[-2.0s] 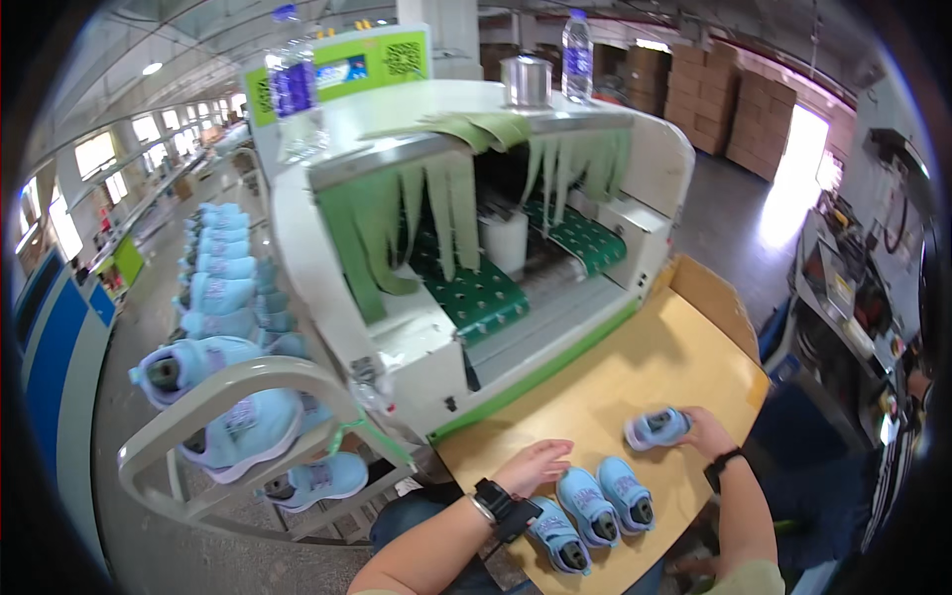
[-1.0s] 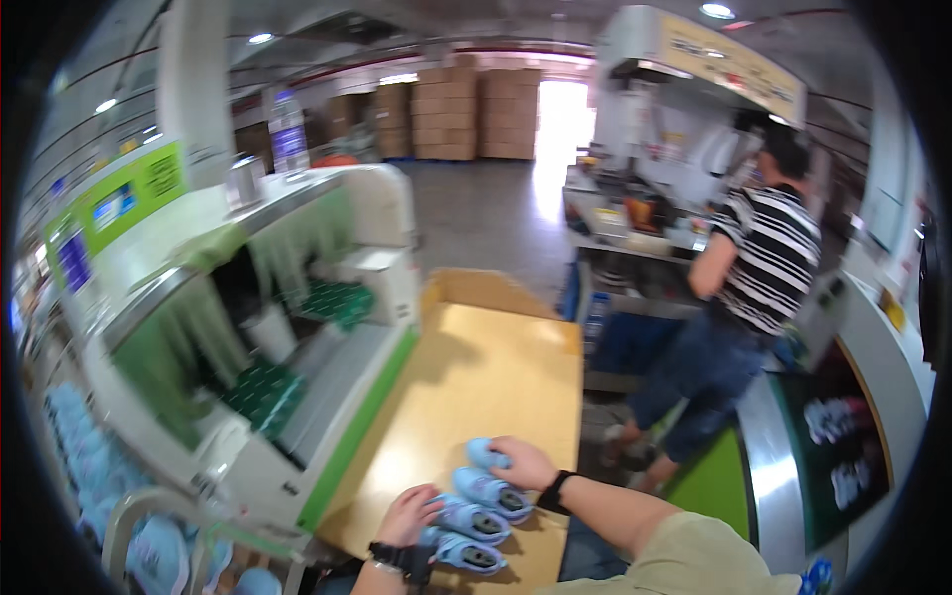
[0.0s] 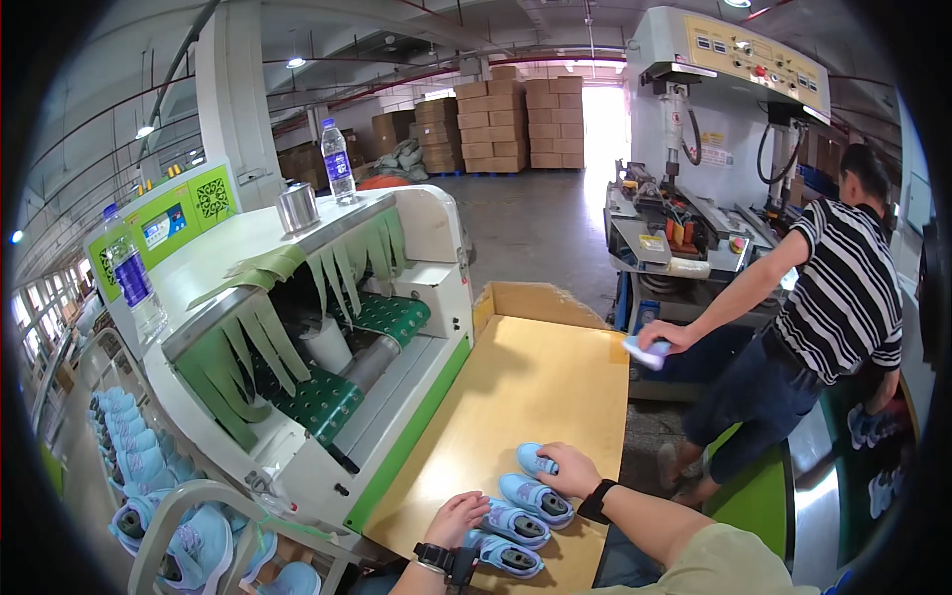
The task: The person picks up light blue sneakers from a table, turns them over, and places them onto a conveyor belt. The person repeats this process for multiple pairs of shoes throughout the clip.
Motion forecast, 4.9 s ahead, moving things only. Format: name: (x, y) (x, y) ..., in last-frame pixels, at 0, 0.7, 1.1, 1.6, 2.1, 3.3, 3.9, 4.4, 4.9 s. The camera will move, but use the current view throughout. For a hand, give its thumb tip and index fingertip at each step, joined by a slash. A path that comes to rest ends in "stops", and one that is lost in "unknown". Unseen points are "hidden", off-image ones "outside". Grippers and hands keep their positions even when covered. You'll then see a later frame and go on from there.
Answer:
light blue sneaker: (646, 353) (646, 353) (646, 353) (646, 353) (476, 395) (501, 499) stops
left hand: (471, 497)/(479, 494) (476, 498)/(483, 495) (477, 499)/(484, 496) (476, 500)/(483, 496) (473, 492)/(482, 489) (483, 498)/(492, 499) (488, 504)/(496, 506) stops
right hand: (541, 474)/(540, 456) (544, 471)/(546, 452) (544, 471)/(545, 452) (536, 453)/(554, 451) (497, 404)/(504, 382) (484, 457)/(483, 467) (489, 464)/(484, 469) (494, 469)/(488, 462) (524, 526)/(529, 474)

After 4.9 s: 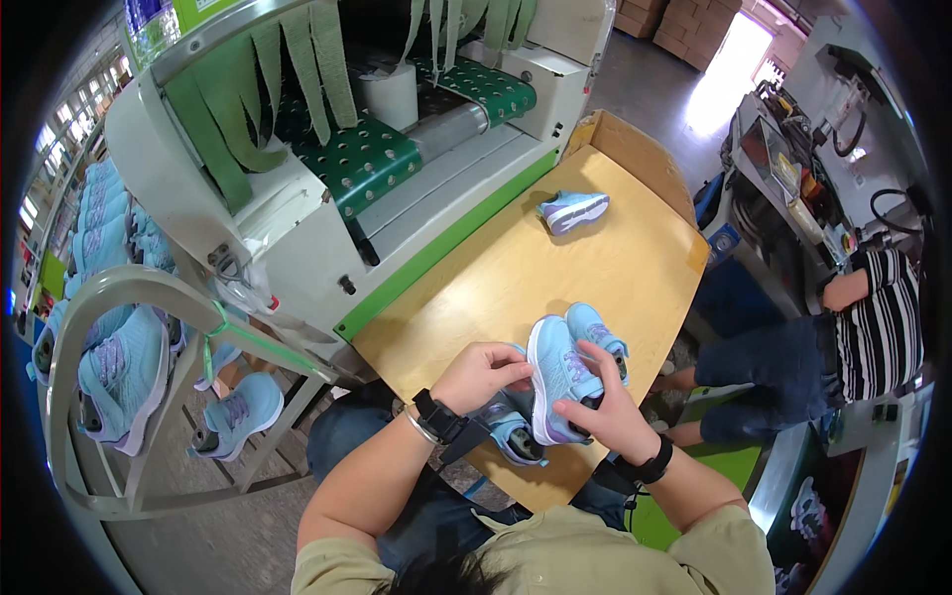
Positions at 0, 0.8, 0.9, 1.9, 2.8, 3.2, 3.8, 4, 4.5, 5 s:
light blue sneaker: (559, 379) (591, 371) (609, 363) (630, 333) stops
light blue sneaker: hidden hidden hidden (523, 257) (550, 324) (555, 337) (558, 348) (559, 348) (561, 357) (558, 363)
left hand: (530, 368)/(533, 372) (519, 376)/(526, 370) (518, 374)/(526, 367) (517, 345)/(525, 340) (515, 363)/(495, 299) (526, 372)/(518, 321) (524, 371)/(519, 323) (524, 370)/(520, 324) (523, 381)/(522, 332) (527, 382)/(526, 338)
right hand: (556, 410)/(585, 345) (586, 411)/(614, 358) (602, 402)/(631, 350) (560, 267)/(555, 225) (582, 357)/(574, 301) (583, 374)/(581, 318) (583, 390)/(590, 335) (582, 390)/(593, 334) (585, 396)/(592, 340) (581, 399)/(588, 347)

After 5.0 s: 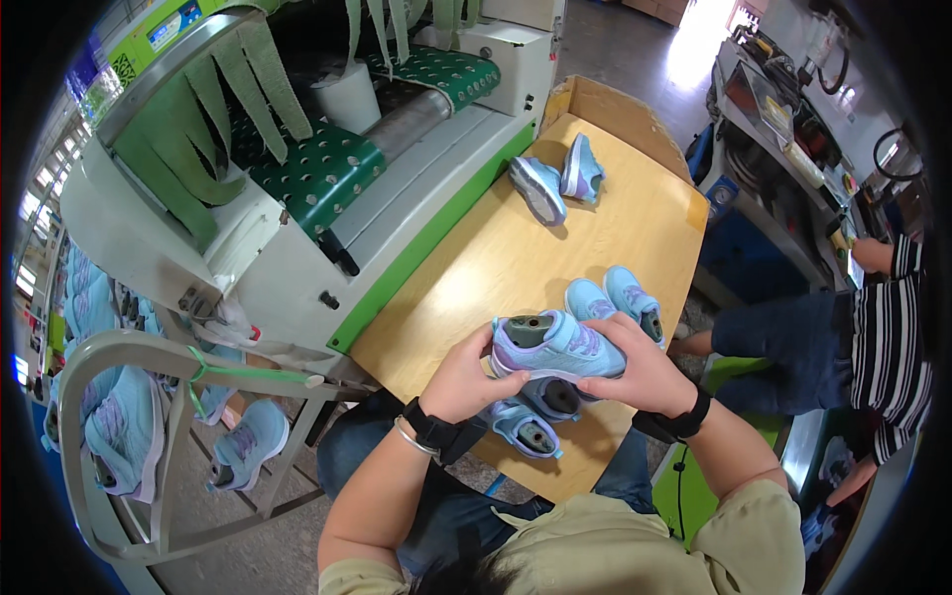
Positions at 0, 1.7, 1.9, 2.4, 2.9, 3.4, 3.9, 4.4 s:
light blue sneaker: (556, 350) (542, 352) stops
left hand: (526, 374)/(520, 328) (538, 382)/(495, 314) (537, 382)/(499, 305) (535, 383)/(499, 331) stops
right hand: (586, 385)/(587, 328) (568, 385)/(572, 330) (562, 385)/(569, 331) (548, 385)/(558, 334) (540, 377)/(550, 326) (543, 376)/(549, 326) (548, 381)/(556, 328) (552, 380)/(558, 331)

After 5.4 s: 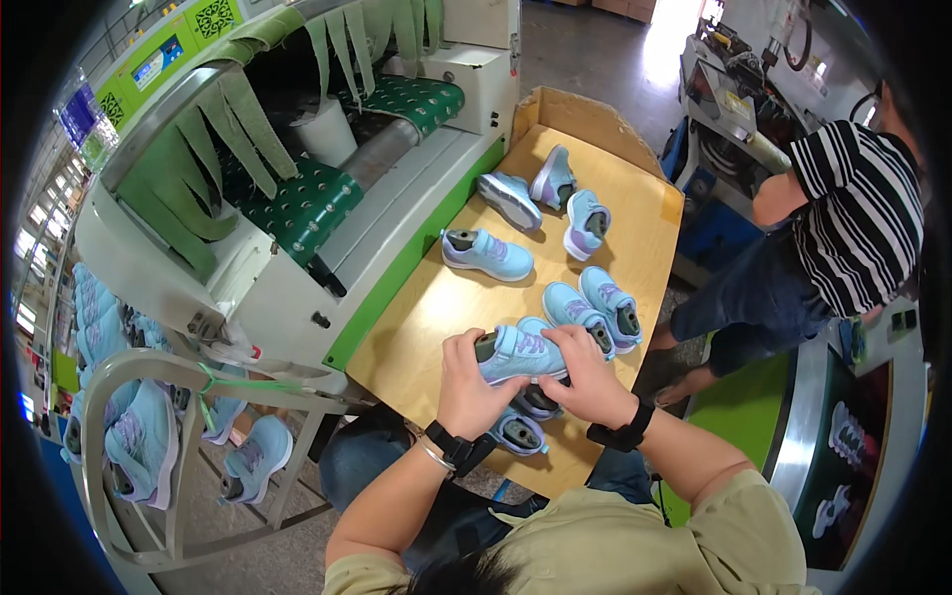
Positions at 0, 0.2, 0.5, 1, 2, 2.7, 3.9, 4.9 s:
light blue sneaker: (610, 306) (610, 306) (610, 306) (610, 303) (378, 76) (378, 76) (378, 76) hidden
light blue sneaker: (521, 354) (523, 354) (529, 368) (316, 189) (278, 161) (278, 161) (278, 161) hidden
light blue sneaker: (486, 254) (486, 254) (486, 254) (486, 254) (486, 254) (486, 254) (467, 282) (285, 149)
light blue sneaker: (586, 223) (586, 223) (586, 223) (586, 223) (586, 223) (621, 304) (602, 288) (402, 85)
left hand: (521, 380)/(481, 333) (520, 381)/(482, 333) (503, 394)/(490, 333) (325, 198)/(289, 206) (477, 328)/(464, 303) (517, 365)/(519, 341) (466, 290)/(448, 287) (323, 163)/(271, 151)
right hand: (546, 381)/(550, 334) (545, 380)/(546, 334) (554, 388)/(544, 341) (620, 322)/(632, 290) (550, 222)/(567, 185) (626, 333)/(633, 290) (603, 320)/(611, 282) (427, 111)/(421, 66)

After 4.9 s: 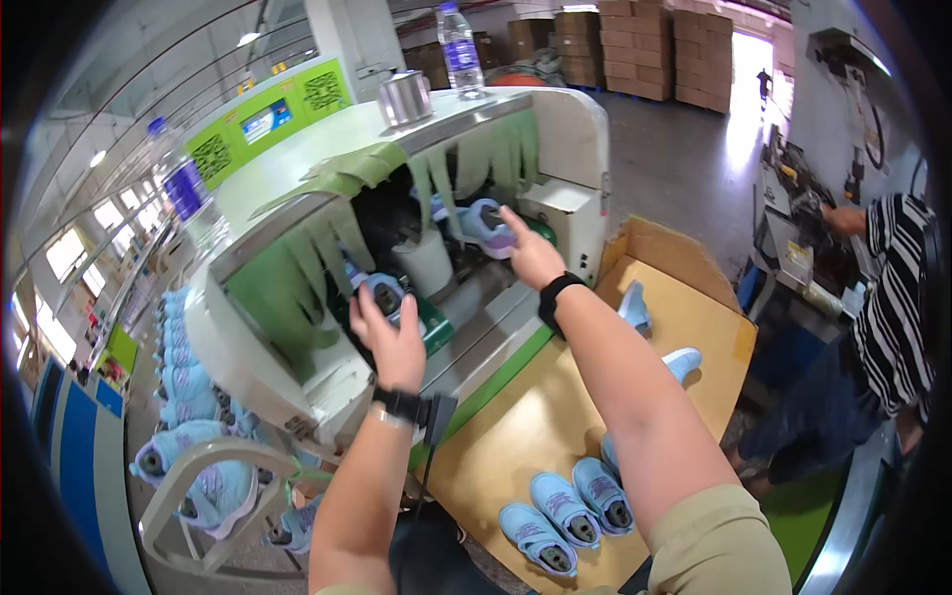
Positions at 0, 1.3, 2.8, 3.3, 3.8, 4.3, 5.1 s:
light blue sneaker: (611, 452) (611, 452) (611, 452) (611, 452) (628, 462) (520, 229) (489, 236)
light blue sneaker: (488, 226) (442, 222) (442, 222) hidden hidden hidden hidden
light blue sneaker: (678, 364) (686, 431) (570, 517) (568, 513) (440, 333) (381, 308) (381, 308)
light blue sneaker: hidden (644, 381) (644, 381) (644, 381) (644, 381) (644, 381) (613, 398)
left hand: (412, 307)/(365, 286) (536, 494)/(535, 470) (573, 514)/(542, 471) (566, 513)/(524, 466) (451, 346)/(398, 315) (503, 456)/(474, 417) (514, 473)/(505, 453)
right hand: (510, 256)/(506, 210) (666, 459)/(685, 428) (582, 522)/(577, 502) (581, 517)/(566, 494) (633, 485)/(648, 447) (543, 261)/(552, 209) (621, 419)/(629, 394)

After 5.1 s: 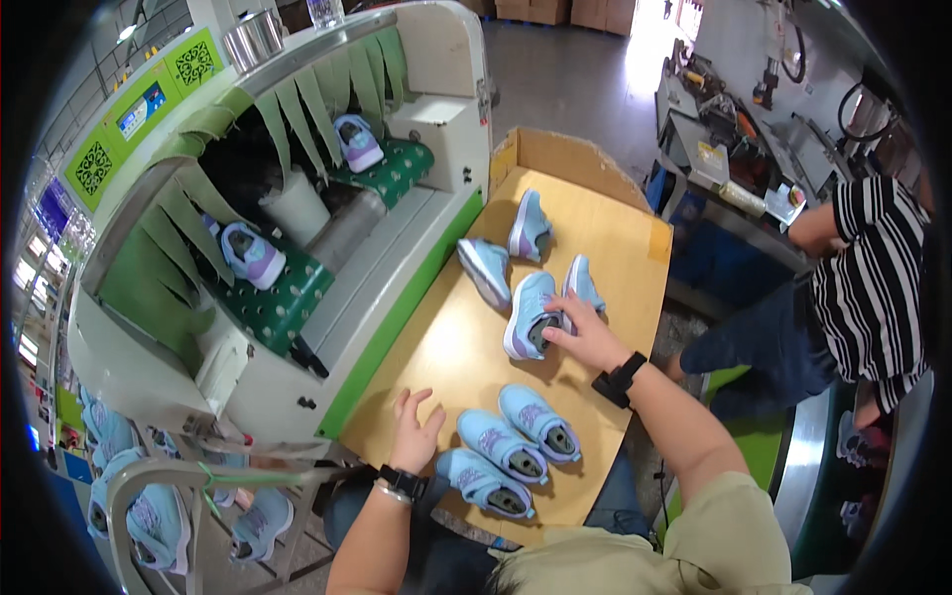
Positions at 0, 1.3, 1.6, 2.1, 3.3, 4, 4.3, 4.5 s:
light blue sneaker: (531, 315) (353, 339) (275, 289) (271, 281) (224, 260) stops
light blue sneaker: (582, 286) (581, 295) (579, 304) (567, 329) (546, 347) (546, 347) (558, 347) (562, 358)
light blue sneaker: (538, 422) (538, 422) (538, 422) (538, 422) (402, 176) (339, 149) stops
left hand: (442, 413)/(429, 392) (314, 362)/(358, 329) (253, 304)/(284, 278) (272, 314)/(308, 295) (361, 359)/(379, 342) (368, 363)/(385, 347) (370, 363)/(385, 347) (382, 366)/(400, 350)
right hand: (544, 337)/(549, 308) (562, 322)/(597, 289) (573, 341)/(609, 304) (573, 366)/(565, 327) (437, 204)/(436, 157) (461, 246)/(449, 209) (571, 352)/(582, 314) (565, 389)/(580, 354)

